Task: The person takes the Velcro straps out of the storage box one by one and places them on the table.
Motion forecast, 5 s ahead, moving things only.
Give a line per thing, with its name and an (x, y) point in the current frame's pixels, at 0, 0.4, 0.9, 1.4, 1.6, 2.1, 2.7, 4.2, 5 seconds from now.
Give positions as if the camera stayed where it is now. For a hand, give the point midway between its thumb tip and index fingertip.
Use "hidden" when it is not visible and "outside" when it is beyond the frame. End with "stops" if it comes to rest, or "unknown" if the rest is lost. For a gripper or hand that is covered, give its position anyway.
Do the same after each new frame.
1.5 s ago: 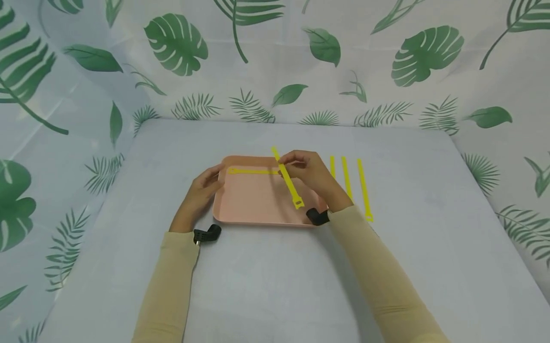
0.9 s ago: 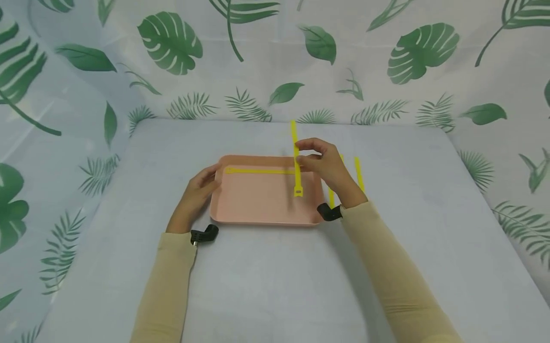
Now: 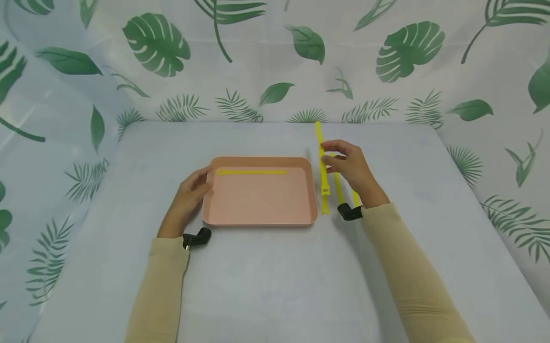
yellow Velcro strap: (322, 159) (333, 161) (348, 165) (359, 171) (363, 174) (369, 182) (368, 186) stops
right hand: (330, 153) (342, 154) (355, 157) (366, 162) (371, 166) (377, 174) (376, 180) (358, 157) (333, 155)

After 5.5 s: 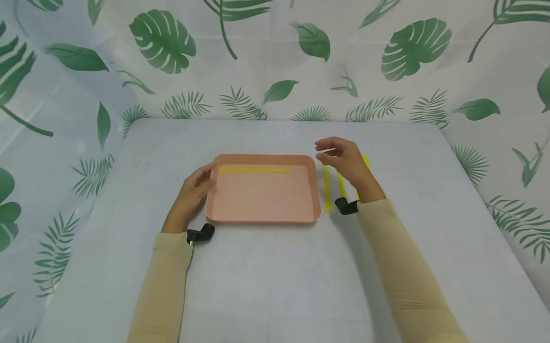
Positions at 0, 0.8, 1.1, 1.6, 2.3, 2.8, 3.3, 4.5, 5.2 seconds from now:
yellow Velcro strap: (255, 170) (255, 170) (255, 170) (255, 170) (255, 170) (254, 170) (255, 173) (277, 160) (303, 165)
right hand: (326, 151) (308, 150) (297, 152) (282, 158) (274, 166) (274, 168) (276, 171) (284, 150) (310, 156)

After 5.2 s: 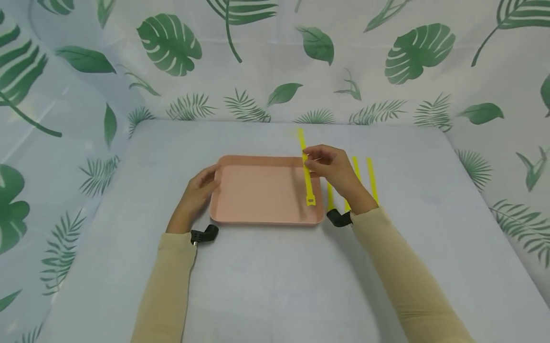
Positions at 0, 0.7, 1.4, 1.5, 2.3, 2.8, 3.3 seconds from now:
yellow Velcro strap: (306, 167) (332, 172) (355, 178) (361, 178) (383, 184) (388, 189) (392, 189)
right hand: (314, 159) (341, 162) (365, 167) (370, 167) (390, 175) (394, 181) (398, 181)

